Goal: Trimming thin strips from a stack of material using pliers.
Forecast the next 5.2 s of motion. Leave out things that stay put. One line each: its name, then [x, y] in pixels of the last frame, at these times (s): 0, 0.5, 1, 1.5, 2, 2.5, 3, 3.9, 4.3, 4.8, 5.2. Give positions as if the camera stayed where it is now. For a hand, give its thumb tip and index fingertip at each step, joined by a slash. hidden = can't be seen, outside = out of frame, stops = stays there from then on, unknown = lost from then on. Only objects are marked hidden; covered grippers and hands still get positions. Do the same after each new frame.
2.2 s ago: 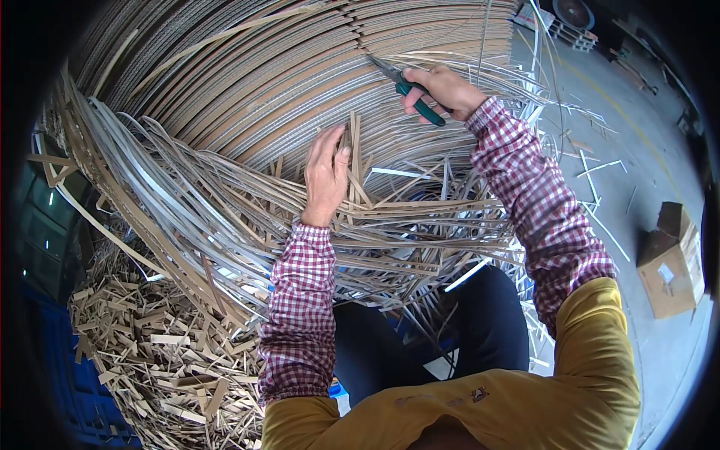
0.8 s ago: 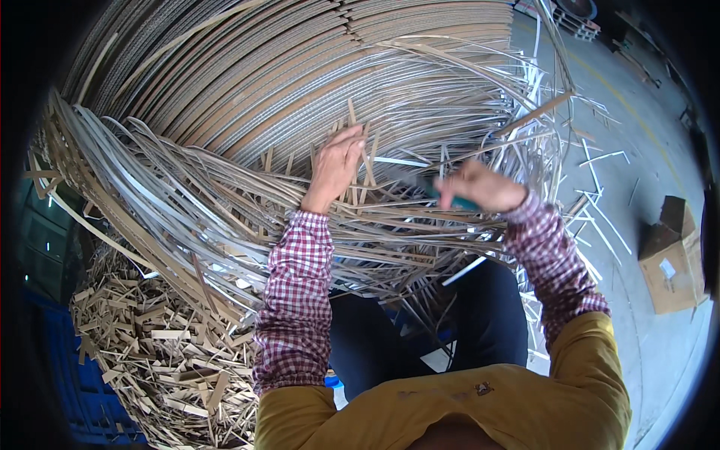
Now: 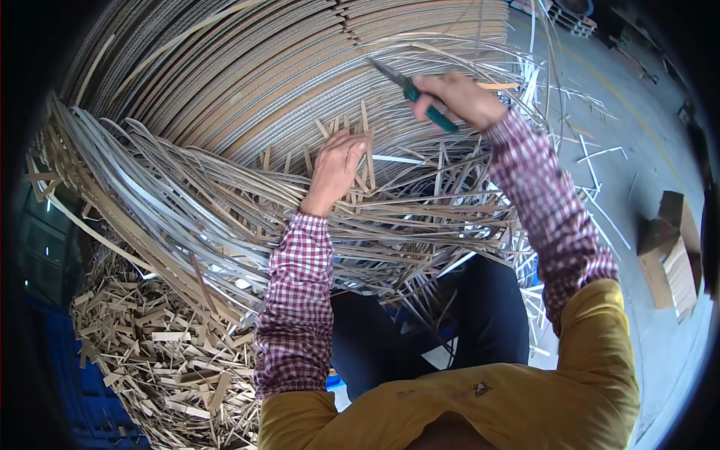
green-handled pliers: [413, 92] [436, 162] [423, 75] [387, 72] [426, 141] [410, 155] [390, 86] [419, 172] [399, 101] [428, 154] [403, 90]
bundle of thin cardboard strips: [268, 211] [264, 216] [259, 215] [252, 215] [262, 209] [263, 212] [262, 209] [269, 210] [269, 217] stops
left hand: [363, 143]/[366, 140] [368, 145]/[366, 118] [398, 124]/[399, 132] [345, 165]/[339, 146] [360, 179]/[359, 180] [352, 154]/[348, 134] [349, 146]/[344, 122] [362, 160]/[361, 139] [366, 164]/[369, 159] [364, 157]/[367, 145] [374, 156]/[372, 144]
right hand: [414, 87]/[421, 119] [438, 154]/[447, 181] [418, 55]/[424, 83] [383, 64]/[396, 89] [430, 133]/[440, 158] [406, 137]/[417, 161] [387, 86]/[395, 114] [416, 167]/[425, 194] [397, 94]/[405, 122] [428, 147]/[438, 171] [398, 86]/[414, 113]

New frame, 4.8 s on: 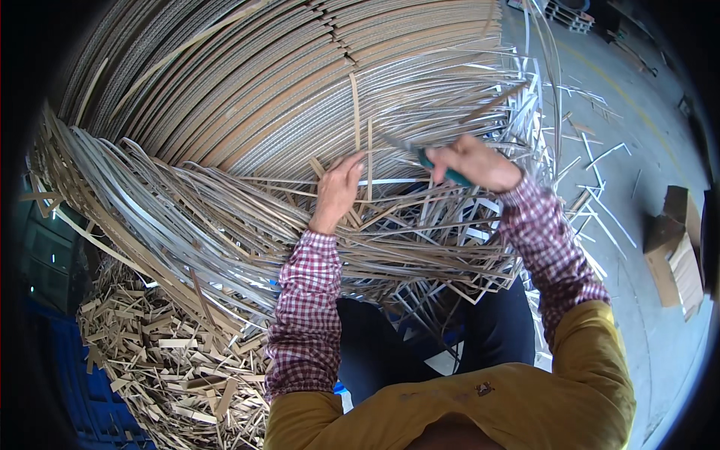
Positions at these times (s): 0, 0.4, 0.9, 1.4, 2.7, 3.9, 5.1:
green-handled pliers: [426, 159] [400, 95] [430, 125] [398, 102] [401, 80] [399, 110] [443, 226]
left hand: [364, 163]/[367, 152] [373, 162]/[372, 150] [402, 166]/[402, 159] [361, 174]/[354, 155] [362, 179]/[364, 174] [347, 181]/[339, 167] [372, 182]/[372, 168]
right hand: [426, 152]/[438, 176] [395, 91]/[412, 118] [436, 117]/[438, 147] [391, 91]/[398, 110] [390, 66]/[403, 90] [395, 112]/[400, 129] [441, 223]/[447, 236]

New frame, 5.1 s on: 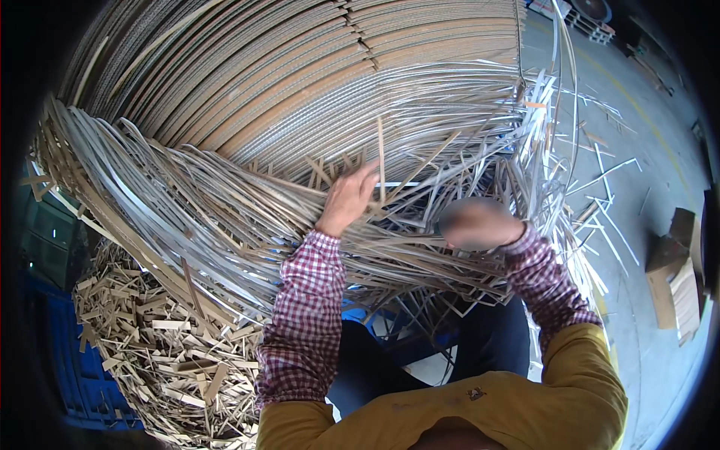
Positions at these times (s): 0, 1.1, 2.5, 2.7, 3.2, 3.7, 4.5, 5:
green-handled pliers: [444, 226] [421, 118] [408, 100] [413, 167] [414, 107] [428, 160] [433, 179] [410, 115]
bundle of thin cardboard strips: [270, 216] [275, 218] [271, 218] [270, 220] [277, 219] [279, 226] [285, 218] [276, 224]
left hand: [374, 176]/[375, 161] [368, 187]/[367, 176] [373, 186]/[373, 171] [366, 175]/[364, 155] [365, 182]/[365, 167] [362, 176]/[367, 176] [380, 174]/[383, 150] [376, 190]/[376, 187]
right hand: [443, 223]/[448, 237] [422, 118]/[425, 139] [402, 97]/[410, 119] [409, 171]/[416, 189] [411, 101]/[413, 127] [429, 159]/[434, 179] [430, 181]/[436, 204] [409, 107]/[411, 127]

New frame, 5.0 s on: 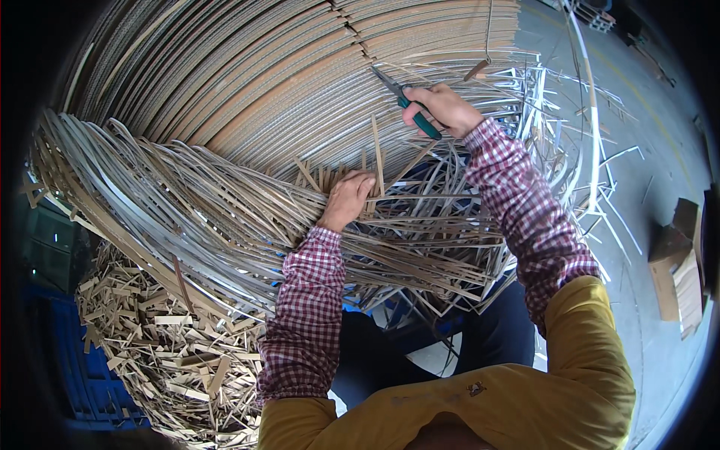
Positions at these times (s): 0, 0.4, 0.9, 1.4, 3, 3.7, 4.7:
green-handled pliers: [405, 101] [432, 204] [408, 114] [415, 107] [434, 170] [435, 166] [434, 191]
left hand: [372, 180]/[372, 177] [375, 162]/[377, 144] [363, 166]/[366, 155] [366, 178]/[363, 176] [376, 173]/[377, 165] [380, 178]/[382, 173] [372, 174]/[372, 166]
right hand: [403, 93]/[406, 114] [427, 200]/[435, 221] [400, 126]/[409, 151] [413, 102]/[417, 127] [431, 173]/[439, 191] [434, 161]/[438, 185] [427, 182]/[438, 204]

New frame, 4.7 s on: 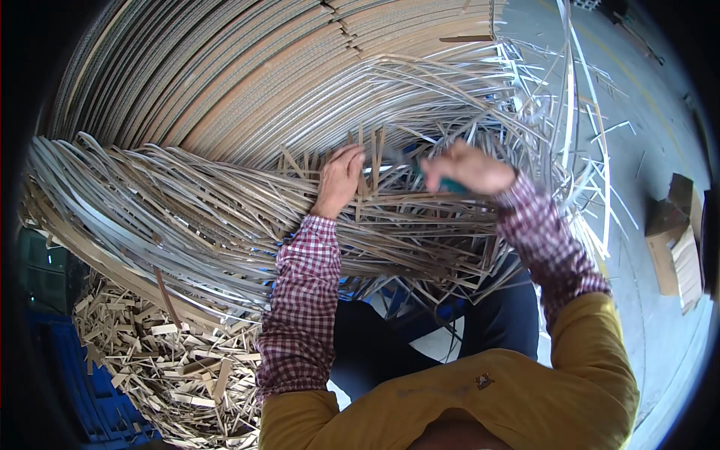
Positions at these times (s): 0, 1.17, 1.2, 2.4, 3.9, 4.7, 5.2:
green-handled pliers: [425, 171] [440, 208] [436, 196] [402, 97] [407, 117] [397, 102] [407, 126]
left hand: [358, 157]/[357, 149] [378, 154]/[376, 142] [377, 161]/[376, 150] [374, 164]/[374, 161] [373, 175]/[371, 171] [371, 166]/[371, 161] [374, 176]/[373, 172]
right hand: [417, 162]/[430, 184] [433, 185]/[433, 202] [434, 179]/[437, 197] [400, 87]/[406, 114] [409, 113]/[419, 137] [396, 95]/[404, 121] [405, 124]/[411, 147]

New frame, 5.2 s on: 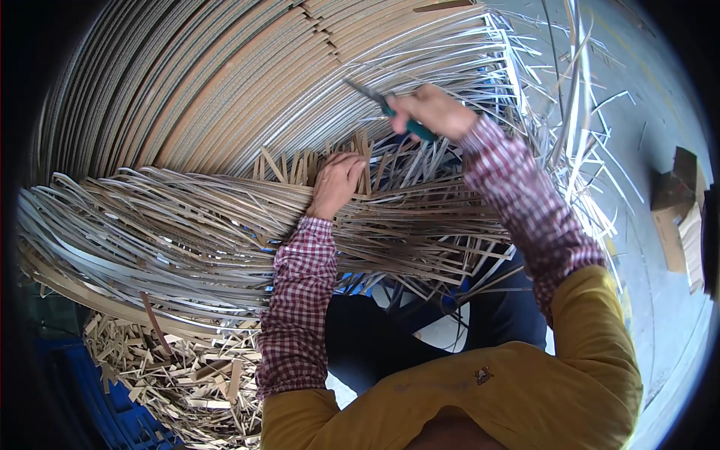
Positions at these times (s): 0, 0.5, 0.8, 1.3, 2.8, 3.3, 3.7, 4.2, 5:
green-handled pliers: [389, 108] [372, 137] [403, 118] [368, 88] [388, 114] [389, 91] [431, 170] [378, 87] [396, 108]
left hand: [360, 164]/[359, 159] [350, 153]/[344, 135] [361, 162]/[361, 158] [351, 156]/[351, 145] [353, 158]/[348, 141] [365, 163]/[364, 156] [371, 165]/[373, 161] [371, 160]/[373, 157] [363, 154]/[362, 139]
right hand: [386, 106]/[395, 130] [376, 143]/[387, 162] [406, 116]/[412, 140] [370, 76]/[373, 106] [385, 119]/[399, 143] [386, 87]/[397, 115] [423, 163]/[435, 183] [366, 76]/[379, 98] [391, 118]/[404, 141]

